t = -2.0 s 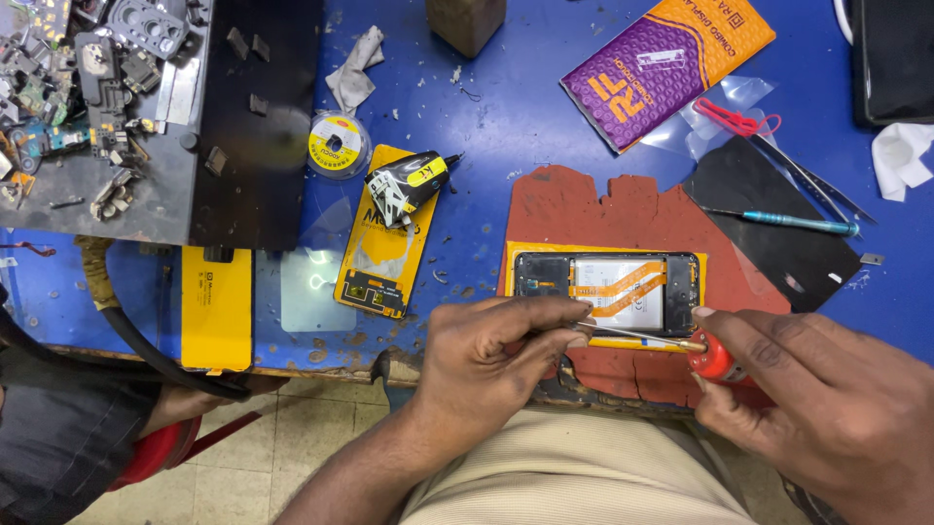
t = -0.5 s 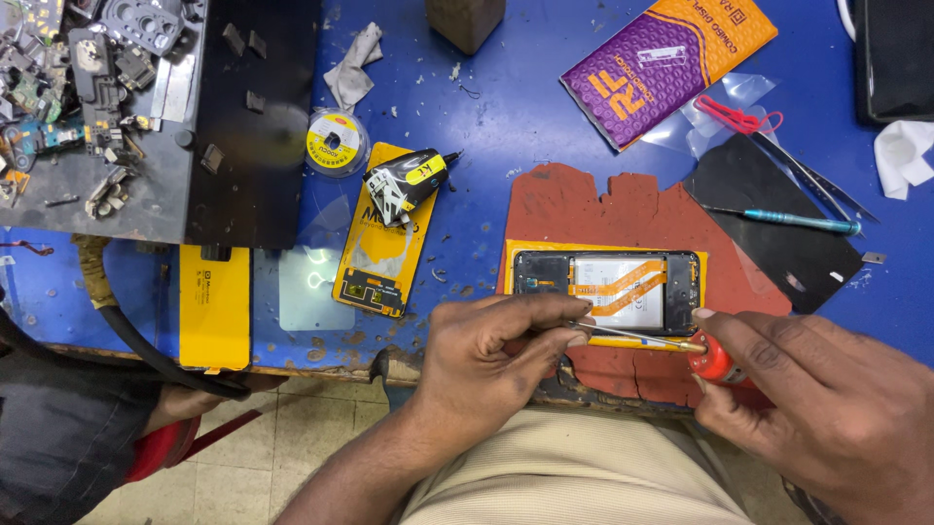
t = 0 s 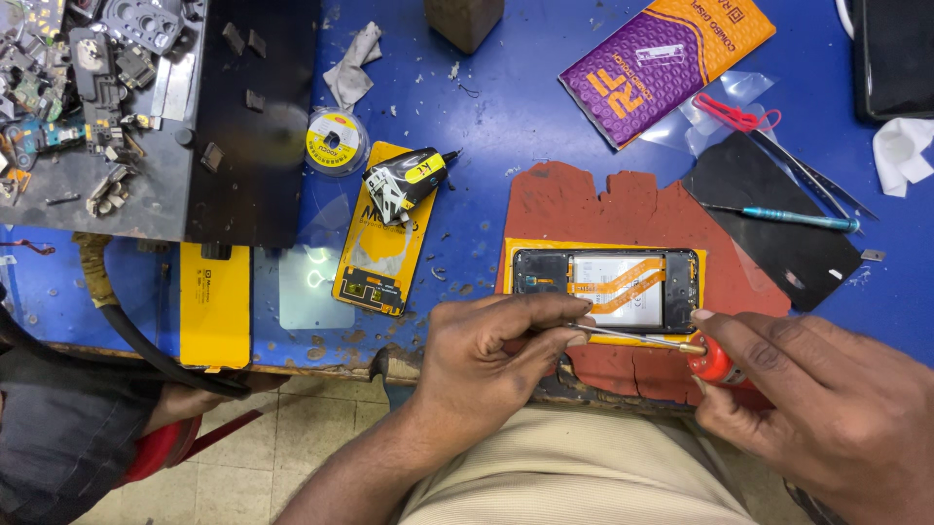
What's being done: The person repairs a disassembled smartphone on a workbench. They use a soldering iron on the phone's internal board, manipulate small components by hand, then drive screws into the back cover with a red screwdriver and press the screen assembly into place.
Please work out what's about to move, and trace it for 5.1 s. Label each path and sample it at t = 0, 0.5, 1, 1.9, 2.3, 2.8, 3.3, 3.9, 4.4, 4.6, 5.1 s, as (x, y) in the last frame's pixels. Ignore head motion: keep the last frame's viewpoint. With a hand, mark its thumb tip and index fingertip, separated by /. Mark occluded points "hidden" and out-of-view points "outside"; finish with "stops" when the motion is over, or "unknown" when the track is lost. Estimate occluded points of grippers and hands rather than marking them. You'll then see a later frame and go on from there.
red rotary tool with thin metal shaft: (721, 362) (727, 372) (756, 202) (712, 114) stops
left hand: (575, 332)/(580, 305) (576, 332)/(584, 311) (538, 314)/(533, 305) (475, 318)/(480, 299) (483, 338)/(488, 306) (474, 362)/(474, 306) (464, 377)/(469, 305) (466, 349)/(462, 287) (478, 337)/(475, 300) (475, 335)/(461, 294) (433, 308)/(415, 272)
right hand: (704, 371)/(709, 317) (705, 390)/(707, 324) (722, 229)/(747, 152) (616, 285)/(607, 267) (526, 353)/(533, 341) (503, 358)/(504, 345) (499, 391)/(496, 369) (496, 358)/(495, 349) (512, 351)/(509, 343) (501, 352)/(500, 341) (508, 335)/(509, 332)

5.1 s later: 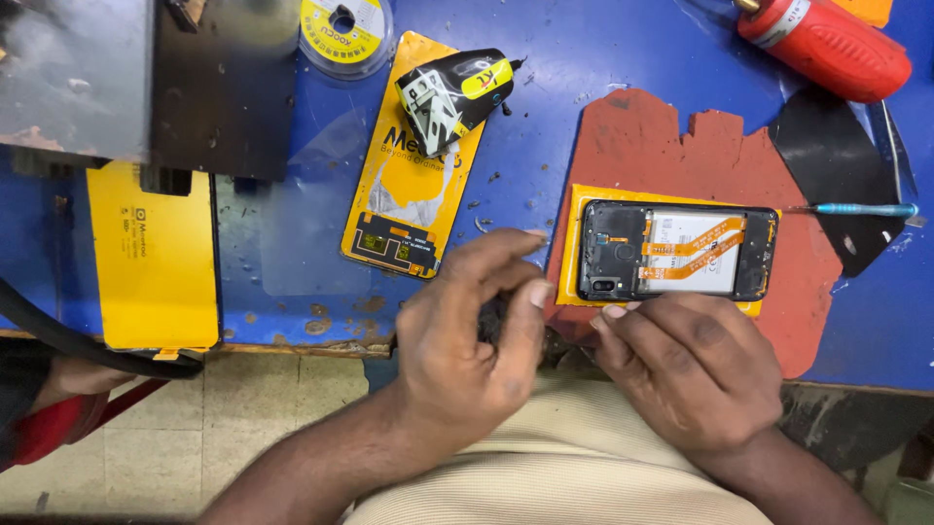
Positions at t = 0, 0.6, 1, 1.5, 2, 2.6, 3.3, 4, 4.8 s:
left hand: (535, 280)/(524, 231) (528, 287)/(517, 242) (539, 299)/(540, 264) (577, 321)/(570, 300) (604, 314)/(589, 295) (593, 337)/(604, 293) (571, 335)/(597, 290) (574, 342)/(616, 292) (554, 337)/(603, 293)
right hand: (607, 311)/(623, 311) (588, 307)/(597, 294) (581, 312)/(591, 293) (678, 292)/(689, 281) (697, 287)/(712, 282) (676, 303)/(679, 285) (644, 330)/(635, 301) (644, 332)/(644, 308) (646, 329)/(638, 300)

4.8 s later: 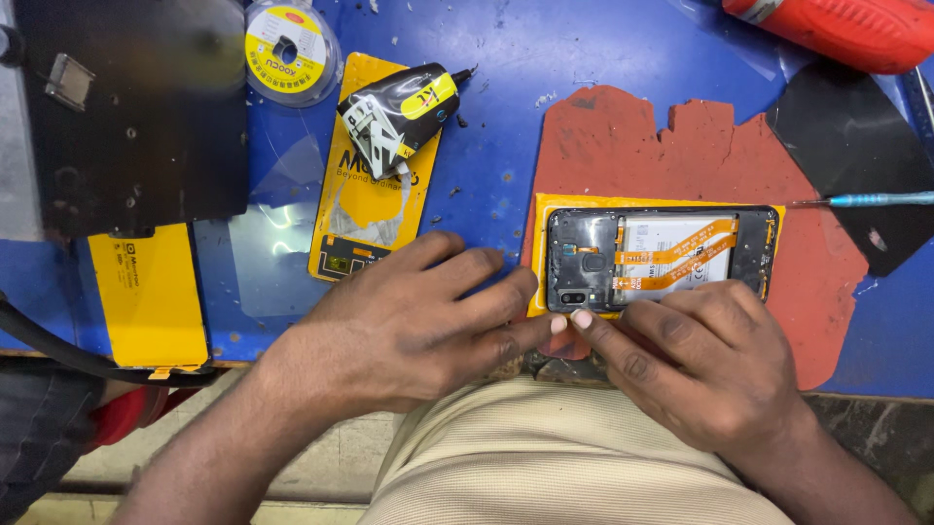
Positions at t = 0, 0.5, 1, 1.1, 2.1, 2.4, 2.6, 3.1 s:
left hand: (495, 363)/(545, 319) (505, 365)/(550, 315) (508, 369)/(546, 325) (505, 366)/(538, 328) (523, 362)/(554, 313) stops
right hand: (606, 348)/(588, 322) (602, 348)/(587, 320) (624, 340)/(619, 328) (634, 340)/(625, 326) (611, 341)/(595, 314) (615, 339)/(597, 315) (618, 336)/(601, 310) (756, 332)/(745, 309)

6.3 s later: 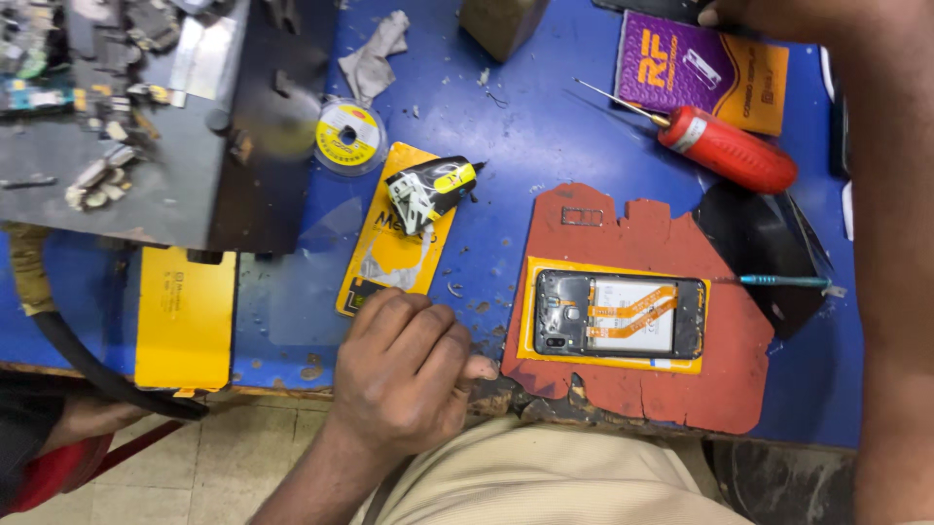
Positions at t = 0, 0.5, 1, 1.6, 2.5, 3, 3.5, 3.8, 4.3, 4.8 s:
red rotary tool with thin metal shaft: (727, 149) (727, 149) (727, 149) (723, 141) (754, 238) (694, 261) (687, 273) (669, 294) (647, 327) (705, 317)
black phone back cover: hidden hidden hidden (554, 222) (443, 276) (458, 326) (460, 333) (446, 318) (416, 313) (427, 308)
left hand: (496, 356)/(462, 331) (498, 356)/(462, 331) (486, 347)/(475, 322) (556, 237)/(598, 204) (479, 313)/(481, 192) (453, 342)/(516, 255) (428, 334)/(519, 268) (409, 306)/(504, 257) (354, 292)/(468, 232) (435, 334)/(458, 218)

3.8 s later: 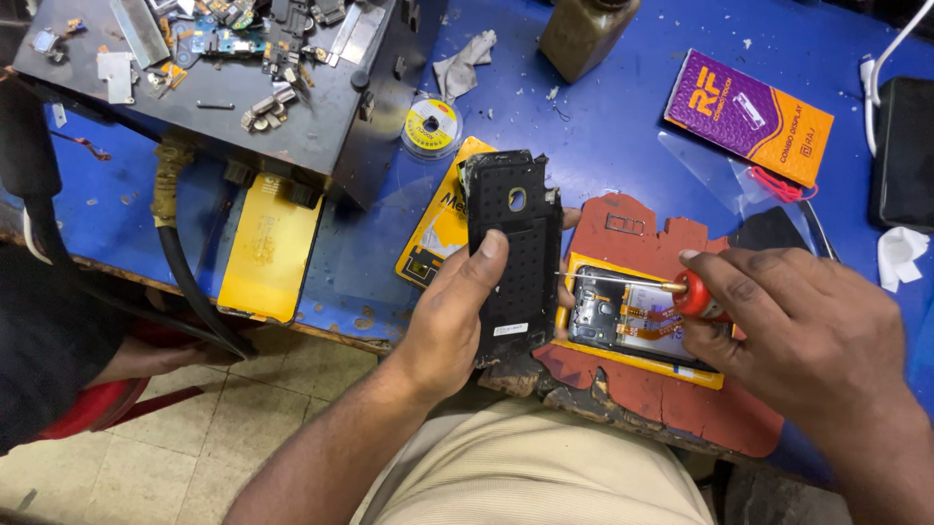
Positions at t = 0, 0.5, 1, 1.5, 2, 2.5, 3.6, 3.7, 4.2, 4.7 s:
red rotary tool with thin metal shaft: (699, 298) (675, 327) (732, 322) (704, 330) (722, 329) (719, 340) (673, 358) (667, 362) (646, 375) (642, 379)
black phone back cover: (514, 255) (492, 244) (498, 246) (495, 249) (502, 251) (498, 250) (498, 234) (496, 235) (490, 232) (487, 236)
left hand: (492, 231)/(565, 219) (452, 211)/(541, 189) (506, 262)/(533, 180) (502, 265)/(525, 184) (522, 286)/(548, 241) (517, 285)/(541, 240) (530, 249)/(504, 159) (529, 248)/(501, 158) (522, 248)/(493, 154) (517, 256)/(493, 159)
right hand: (687, 321)/(699, 261) (678, 352)/(685, 296) (728, 322)/(739, 281) (702, 347)/(710, 297) (718, 334)/(726, 288) (714, 352)/(728, 303) (663, 365)/(685, 320) (657, 371)/(678, 324) (632, 385)/(655, 335) (628, 391)/(651, 341)

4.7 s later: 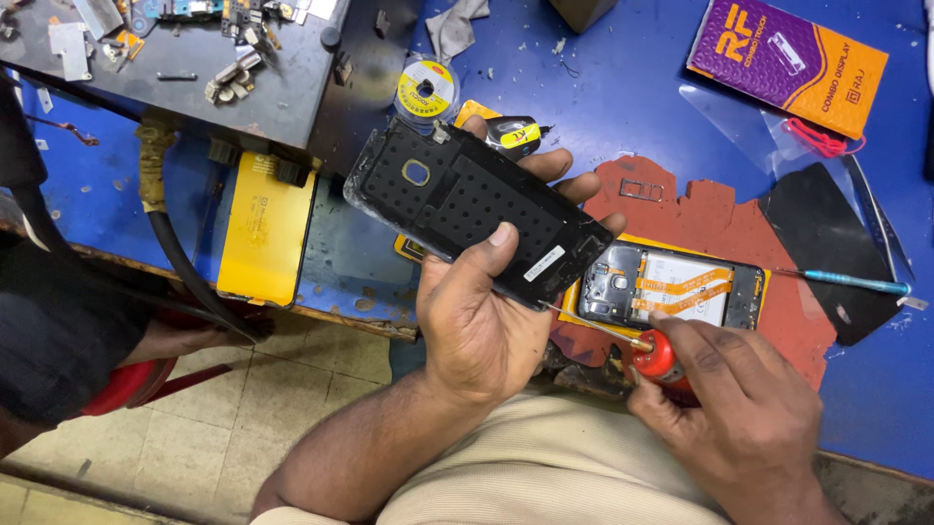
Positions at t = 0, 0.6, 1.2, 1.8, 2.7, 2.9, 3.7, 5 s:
red rotary tool with thin metal shaft: (658, 359) (654, 366) (654, 358) (620, 357) (826, 286) (776, 265) (735, 305) (756, 343)
black phone back cover: (477, 210) (480, 215) (504, 224) (525, 237) (654, 301) (646, 305) (551, 221) (514, 196)
left hand: (510, 231)/(483, 122) (506, 238)/(487, 133) (465, 237)/(495, 135) (604, 293)/(522, 158) (473, 275)/(624, 249) (614, 326)/(667, 324) (550, 235)/(595, 232) (546, 237)/(574, 203)
right hand: (642, 373)/(667, 320) (637, 385)/(659, 325) (636, 378)/(654, 316) (606, 367)/(629, 310) (803, 331)/(754, 261) (776, 317)/(726, 238) (731, 312)/(741, 266) (730, 349)/(753, 299)

